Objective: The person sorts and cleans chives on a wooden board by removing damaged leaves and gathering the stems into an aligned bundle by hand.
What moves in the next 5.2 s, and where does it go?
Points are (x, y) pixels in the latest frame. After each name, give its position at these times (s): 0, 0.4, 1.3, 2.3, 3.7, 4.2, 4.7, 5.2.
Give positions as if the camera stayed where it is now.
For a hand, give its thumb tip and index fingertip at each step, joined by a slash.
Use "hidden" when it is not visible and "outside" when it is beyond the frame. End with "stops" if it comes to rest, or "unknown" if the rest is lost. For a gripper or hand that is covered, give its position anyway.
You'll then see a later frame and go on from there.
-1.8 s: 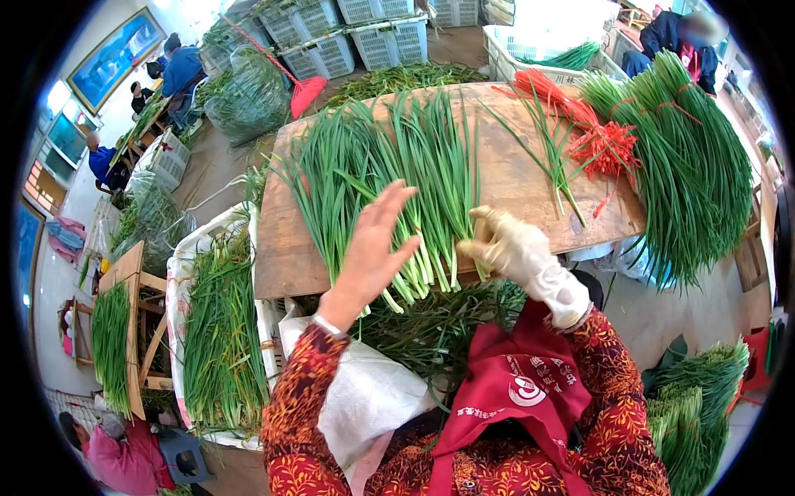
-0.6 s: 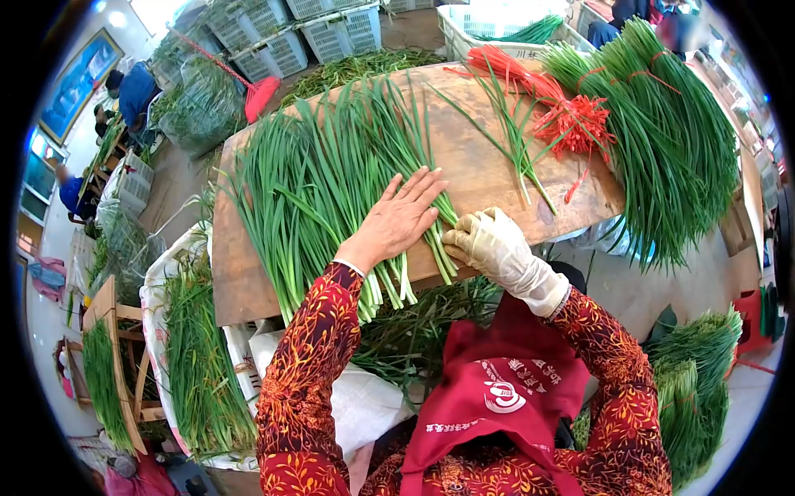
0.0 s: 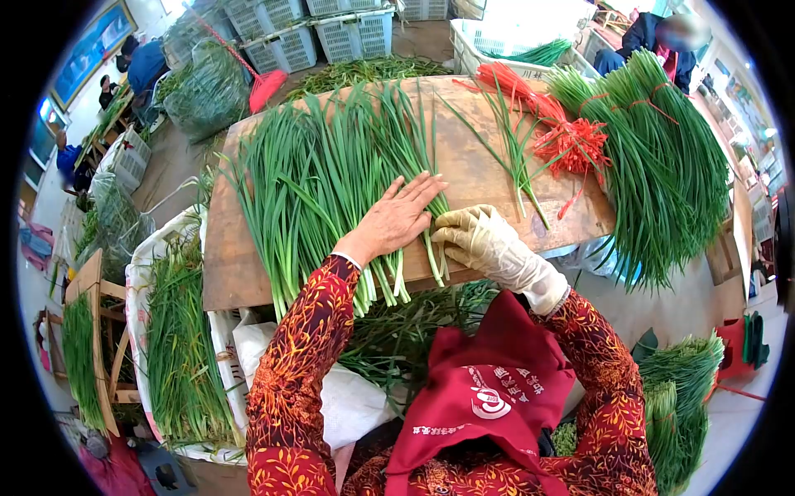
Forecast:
left hand: (425, 214)/(444, 182) (423, 215)/(445, 181) (431, 219)/(447, 201) (394, 210)/(410, 171) (373, 236)/(398, 205) (373, 235)/(397, 204) (371, 237)/(396, 203) (384, 236)/(400, 208)
right hand: (448, 251)/(442, 242) (483, 218)/(481, 220) (461, 264)/(467, 261) (426, 274)/(417, 261) (405, 264)/(400, 247) (400, 276)/(396, 263) (404, 291)/(401, 282) (412, 266)/(415, 250)

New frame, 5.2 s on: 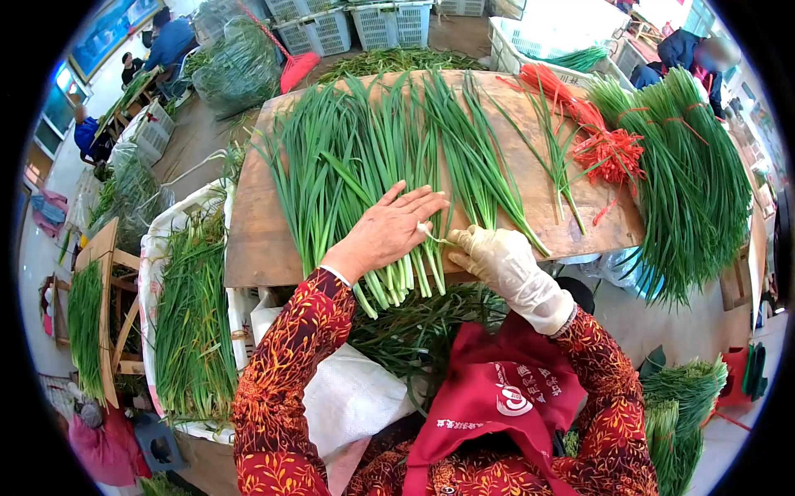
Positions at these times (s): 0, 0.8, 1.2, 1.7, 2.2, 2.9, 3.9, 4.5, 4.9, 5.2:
loose pile of green chives: (379, 174) (391, 172) (387, 168) (379, 174) (387, 177) (442, 182) (410, 163) (418, 156) (419, 168) (417, 163)
single chive stalk: hidden hidden hidden (433, 251) (464, 289) (439, 124) hidden hidden hidden hidden
left hand: (426, 225)/(444, 199) (405, 229)/(429, 203) (407, 230)/(430, 203) (410, 231)/(430, 204) (420, 248)/(451, 213) (449, 103)/(487, 93) (459, 221)/(463, 207) (487, 185)/(478, 182) (492, 349)/(473, 344) (477, 240)/(471, 220)
right hand: (452, 258)/(456, 241) (440, 262)/(437, 244) (437, 262)/(443, 248) (446, 262)/(451, 258) (484, 313)/(483, 309) (557, 355)/(552, 341) (520, 236)/(523, 239) (520, 242)/(523, 244) (523, 241)/(523, 248) (504, 259)/(524, 254)

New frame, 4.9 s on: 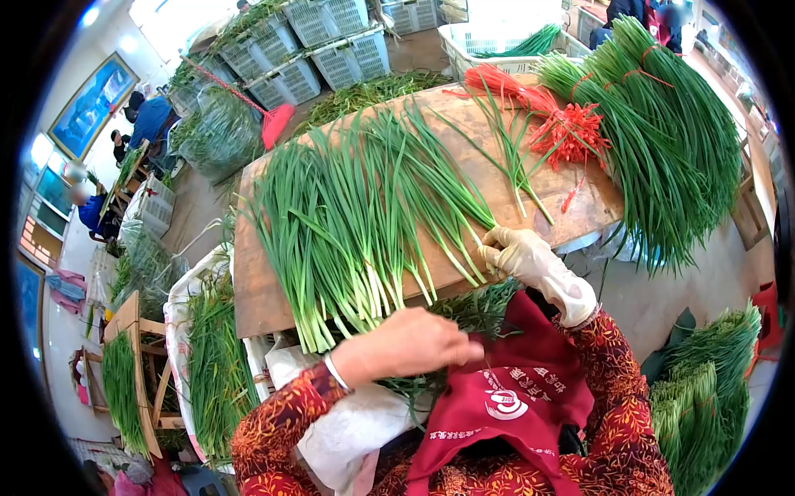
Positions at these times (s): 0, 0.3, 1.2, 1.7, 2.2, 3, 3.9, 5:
loose pile of green chives: (363, 208) (360, 204) (358, 204) (364, 202) (350, 210) (330, 214) (332, 220) (333, 207)
left hand: (463, 359)/(446, 356) (438, 258)/(427, 241) (444, 252)/(435, 235) (454, 239)/(449, 229) (401, 290)/(396, 282) (359, 290)/(337, 241) (379, 286)/(370, 237) (369, 246)/(392, 217)
right hand: (483, 249)/(488, 254) (465, 271)/(488, 261) (469, 266)/(486, 259) (467, 266)/(486, 259) (469, 263)/(484, 258) (370, 261)/(385, 254) (426, 262)/(416, 257) (399, 251)/(406, 252)

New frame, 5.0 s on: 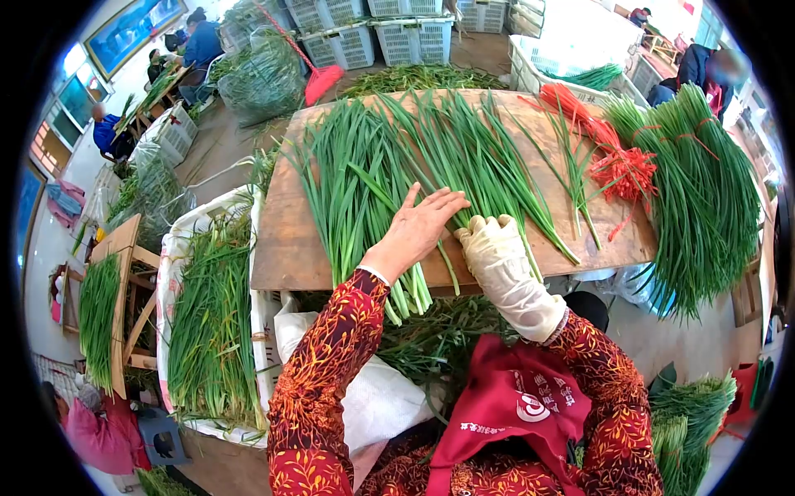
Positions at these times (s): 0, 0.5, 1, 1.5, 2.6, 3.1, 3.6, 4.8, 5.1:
loose pile of green chives: (410, 174) (407, 175) (420, 180) (411, 184) (403, 189) (407, 189) (404, 186) (407, 184) (410, 180)
left hand: (432, 224)/(465, 201) (434, 221)/(464, 200) (430, 220)/(462, 196) (382, 249)/(403, 219) (380, 245)/(402, 216) (375, 241)/(394, 213) (399, 238)/(420, 211) (401, 245)/(418, 212) (399, 248)/(419, 214)
right hand: (463, 236)/(468, 238) (485, 269)/(485, 265) (479, 345)/(475, 332) (449, 270)/(431, 261) (445, 375)/(445, 368) (433, 291)/(419, 281) (448, 261)/(436, 253) (460, 260)/(450, 250) (426, 268)/(419, 255)

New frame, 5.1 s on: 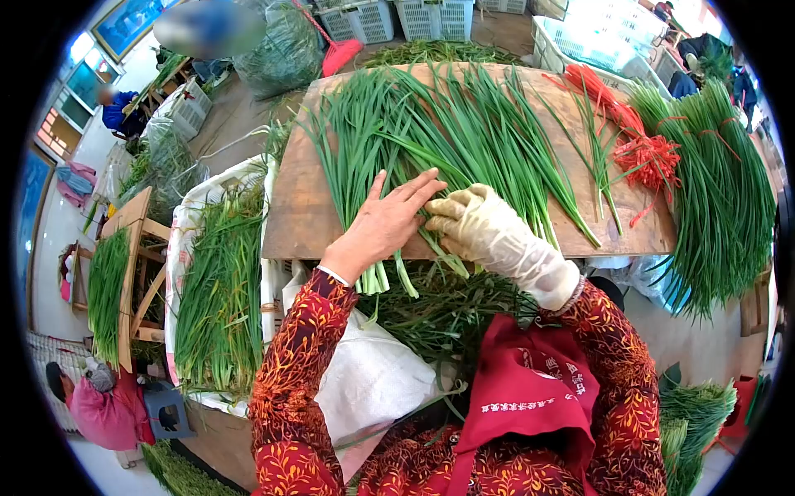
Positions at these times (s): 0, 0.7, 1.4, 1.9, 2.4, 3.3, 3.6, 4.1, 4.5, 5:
loose pile of green chives: (432, 149) (422, 158) (458, 162) stops
single chive stalk: (435, 242) (448, 325) (528, 330) (504, 247) (549, 257) (547, 238) (536, 268) (401, 139) (616, 19) hidden
left hand: (418, 219)/(440, 184) (416, 223)/(439, 185) (503, 334)/(515, 311) (485, 268)/(487, 254) (530, 273)/(528, 266) (521, 261)/(523, 270) (506, 282)/(507, 306) (400, 173)/(426, 165) (560, 14)/(590, 1) (432, 207)/(435, 169)
right hand: (446, 241)/(438, 227) (492, 380)/(484, 371) (541, 320)/(534, 318) (701, 363)/(704, 366) (569, 268)/(578, 232) (570, 259)/(546, 222) (549, 276)/(544, 279) (642, 324)/(620, 282) (547, 347)/(534, 318) (520, 329)/(515, 321)

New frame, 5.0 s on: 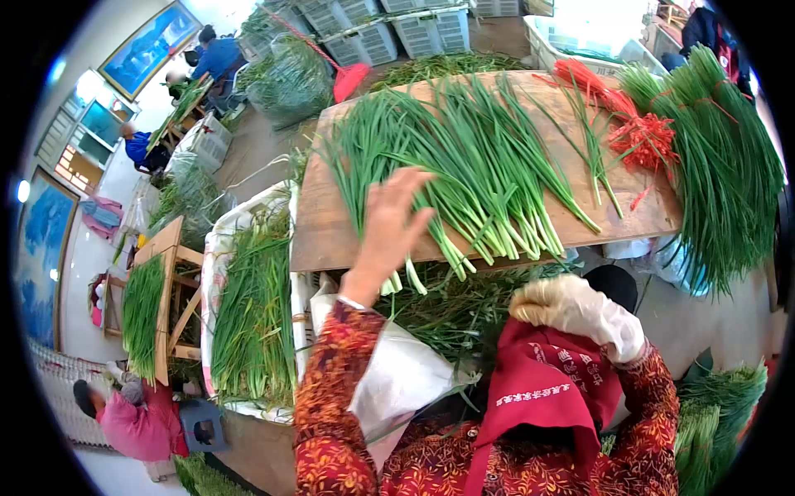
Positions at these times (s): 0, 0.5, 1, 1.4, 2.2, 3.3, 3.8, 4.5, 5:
loose pile of green chives: (441, 167) (434, 165) (460, 158) (478, 158) (453, 168) (415, 167) (411, 171) (413, 178) (403, 176)
single chive stalk: hidden (515, 193) (598, 126) (615, 67) (535, 171) hidden hidden hidden hidden
thin chive leaf: hidden hidden (423, 164) (140, 129) hidden hidden hidden hidden hidden
left hand: (430, 211)/(429, 178) (474, 262)/(464, 232) (455, 194)/(450, 185) (206, 127)/(213, 121) (358, 255)/(338, 221) (347, 229)/(324, 207) (339, 228)/(331, 206) (337, 214)/(322, 192) (402, 228)/(406, 194)
right hand: (519, 314)/(517, 308) (519, 244)/(534, 235) (626, 172)/(618, 179) (621, 124)/(606, 126) (549, 219)/(553, 206) (430, 230)/(431, 211) (416, 234)/(435, 229) (542, 277)/(547, 299) (431, 274)/(448, 263)

